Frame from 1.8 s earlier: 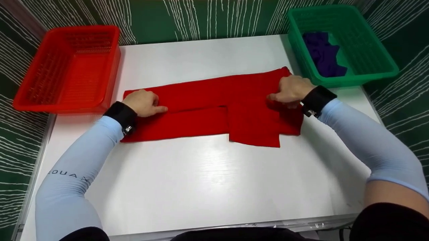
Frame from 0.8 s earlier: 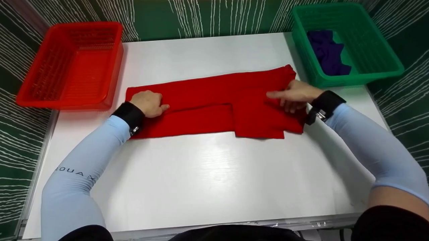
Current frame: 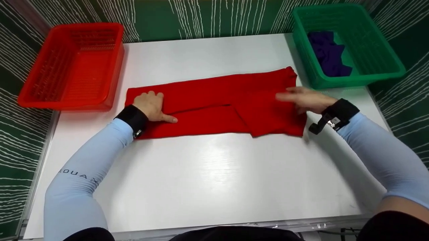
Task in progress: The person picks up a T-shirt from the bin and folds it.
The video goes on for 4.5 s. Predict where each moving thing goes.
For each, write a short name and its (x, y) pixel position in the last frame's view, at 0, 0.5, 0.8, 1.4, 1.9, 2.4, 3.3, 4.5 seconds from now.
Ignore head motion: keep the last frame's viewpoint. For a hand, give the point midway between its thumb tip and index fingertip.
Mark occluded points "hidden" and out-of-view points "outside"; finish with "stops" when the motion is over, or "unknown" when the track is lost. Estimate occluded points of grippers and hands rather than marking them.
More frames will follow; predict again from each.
left hand: (176, 110) (176, 110) (176, 110) (178, 107) (224, 87) (189, 91) (162, 100) unknown
right hand: (289, 95) (303, 84) (297, 64) (281, 66) (227, 85) (246, 90) (282, 91) unknown

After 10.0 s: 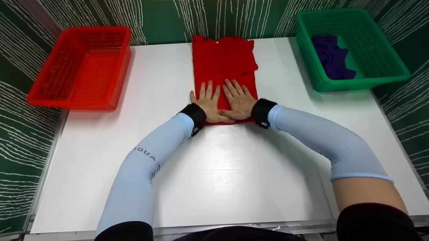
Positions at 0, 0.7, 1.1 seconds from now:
left hand: (234, 102) (219, 112) (221, 116)
right hand: (230, 97) (262, 106) (255, 116)

